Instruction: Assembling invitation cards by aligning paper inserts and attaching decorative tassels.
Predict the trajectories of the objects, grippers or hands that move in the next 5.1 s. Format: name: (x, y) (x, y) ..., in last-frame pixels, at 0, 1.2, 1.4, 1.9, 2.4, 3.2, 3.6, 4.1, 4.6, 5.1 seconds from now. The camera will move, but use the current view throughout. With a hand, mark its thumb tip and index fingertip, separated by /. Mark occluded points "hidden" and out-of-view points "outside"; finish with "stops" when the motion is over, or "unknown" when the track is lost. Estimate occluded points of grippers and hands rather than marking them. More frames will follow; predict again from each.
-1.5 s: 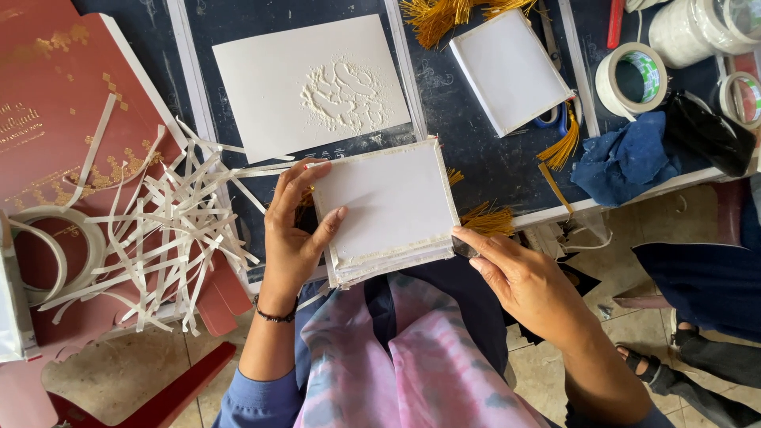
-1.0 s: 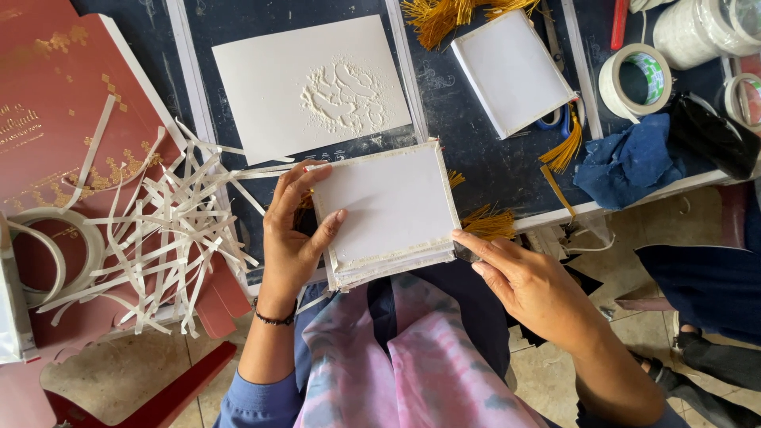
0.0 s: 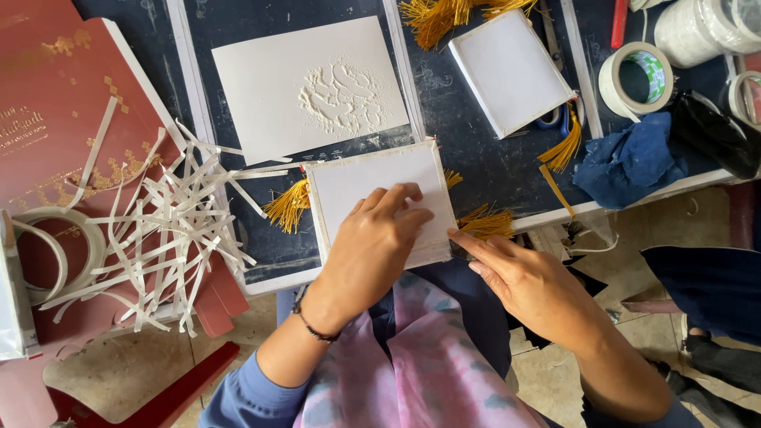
craft knife with reddish handle: (460, 251) (463, 244) (466, 247) (470, 248) (472, 248) (472, 237) (466, 238) (483, 223) (445, 245) (385, 241)
white tape backing strip: hidden hidden hidden hidden hidden (455, 240) (455, 239) (412, 206) (319, 277) (296, 293)
left hand: (413, 227)/(427, 220) (433, 247)/(444, 221) (431, 247)/(445, 229) (441, 243)/(434, 245) (444, 244)/(436, 248) (458, 245)/(444, 248) (450, 244)/(446, 257) (409, 212)/(421, 226) (314, 287)/(329, 295) (268, 298)/(288, 310)
right hand: (476, 262)/(446, 230) (470, 252)/(442, 226) (474, 258)/(452, 228) (478, 257)/(455, 227) (476, 258)/(453, 224) (490, 239)/(467, 232) (494, 241)/(467, 237) (503, 224)/(495, 239) (434, 254)/(432, 234) (387, 254)/(393, 245)

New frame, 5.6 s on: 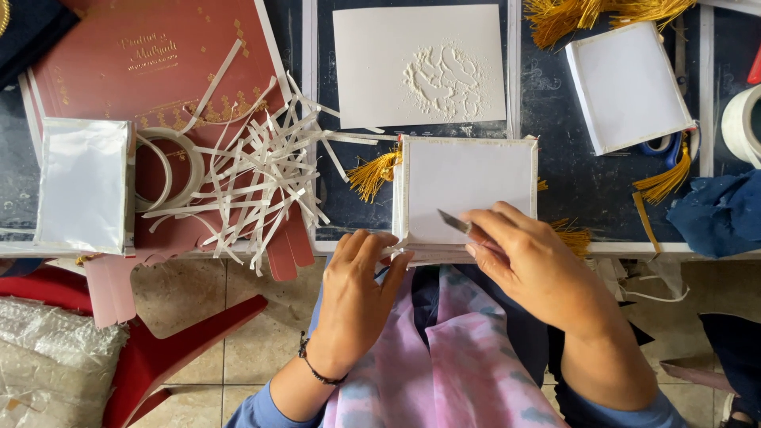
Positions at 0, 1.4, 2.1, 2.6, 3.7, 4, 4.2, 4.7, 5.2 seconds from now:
craft knife with reddish handle: (464, 227) (458, 218) (571, 184) hidden hidden (585, 199) stops
left hand: (406, 254)/(396, 246) (244, 197)/(244, 185) (408, 147)/(415, 119) (393, 167)/(400, 139) (405, 174)/(406, 139) (406, 176)/(405, 141) stops
right hand: (469, 249)/(456, 220) (469, 239)/(475, 241) (545, 204)/(541, 191) (549, 134)/(541, 111) (566, 122)/(524, 119) (574, 277)/(547, 225) (551, 293)/(545, 234) (514, 285)/(529, 240) (457, 283)/(467, 246)

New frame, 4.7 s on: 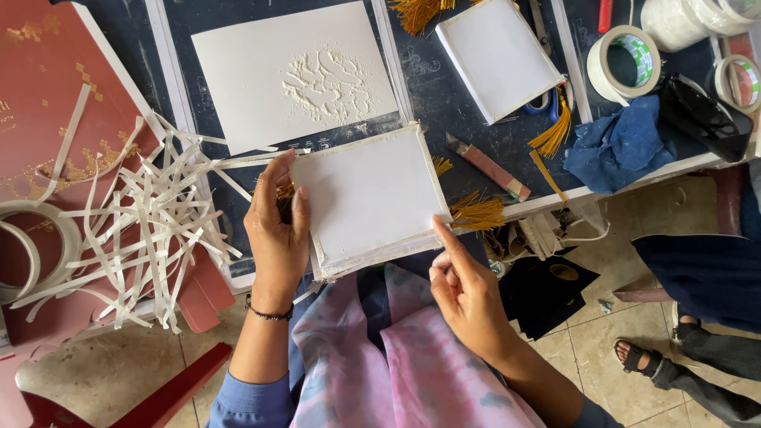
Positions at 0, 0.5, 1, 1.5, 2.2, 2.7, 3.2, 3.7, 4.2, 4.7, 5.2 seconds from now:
white card with gold tassel: (370, 195) (368, 195) (366, 196) (366, 196) (373, 194) (373, 194) (376, 195) (380, 193) (378, 190) (453, 150) (661, 91)
left hand: (297, 188)/(289, 158) (296, 189)/(287, 159) (296, 189)/(287, 159) (295, 189)/(287, 159) (296, 188)/(286, 155) (294, 189)/(287, 157) (305, 188)/(292, 147) (324, 197)/(292, 151) (338, 250)/(286, 160) (332, 235)/(303, 169) (314, 228)/(309, 157)
right hand: (437, 268)/(437, 222) (382, 282)/(379, 243) (332, 299)/(305, 272) (405, 270)/(388, 241) (464, 254)/(459, 214) (453, 256)/(440, 218) (454, 220)/(449, 207) (440, 208)/(439, 199) (431, 212)/(437, 197) (533, 172)/(554, 163) (743, 135)/(668, 192)

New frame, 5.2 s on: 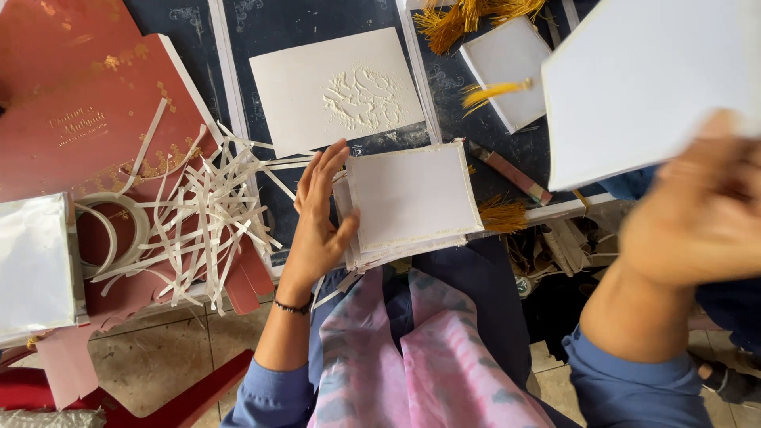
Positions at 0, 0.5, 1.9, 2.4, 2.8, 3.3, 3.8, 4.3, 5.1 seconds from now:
white card with gold tassel: (413, 195) (416, 192) (404, 191) (405, 193) (405, 192) (408, 191) (415, 177) stops
craft knife with reddish handle: (510, 172) (510, 172) (452, 246) (483, 244) (477, 245) (479, 246) (477, 245) (479, 245) (487, 241)
left hand: (349, 220)/(348, 154) (322, 188)/(352, 172) (343, 196)/(338, 164) (357, 212)/(359, 183) (357, 213)/(360, 183) (359, 213)/(362, 186) (372, 216)/(381, 191) (460, 236)/(468, 220) (459, 235)/(465, 223)
right hand: (739, 119)/(678, 177) (364, 231)/(364, 240) (462, 263)/(454, 239) (494, 254)/(474, 224) (486, 259)/(467, 228) (490, 261)/(474, 227) (493, 262)/(472, 227) (496, 263)/(472, 225) (502, 250)/(473, 225)

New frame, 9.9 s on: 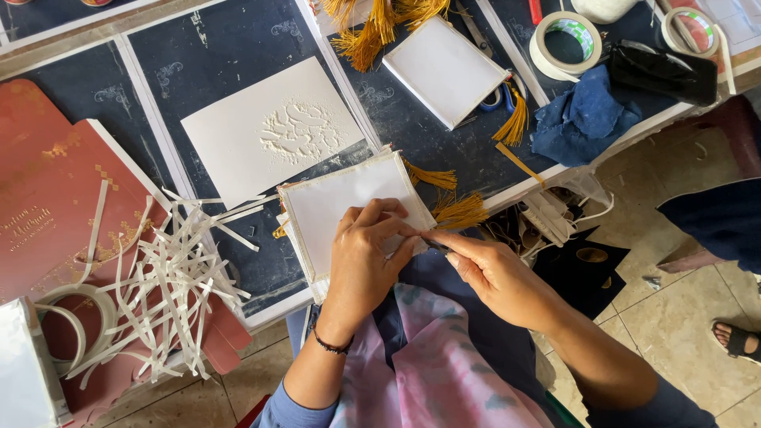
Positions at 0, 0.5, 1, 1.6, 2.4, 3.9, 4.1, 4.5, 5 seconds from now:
craft knife with reddish handle: (439, 246) (431, 249) (437, 251) (345, 281) (338, 285) (331, 284) (334, 284) (331, 285) (327, 287)
left hand: (416, 239)/(415, 239) (415, 244)/(413, 241) (383, 243)/(395, 239) (302, 270)/(307, 267) (304, 280)/(307, 271) (310, 282)/(309, 275) (311, 284)/(307, 279) stops
right hand: (448, 254)/(420, 233) (450, 265)/(427, 235) (448, 264)/(425, 234) (365, 295)/(336, 264) (358, 299)/(330, 268) (359, 293)/(323, 266) (354, 297)/(323, 265) (355, 300)/(320, 267) (349, 301)/(310, 267)

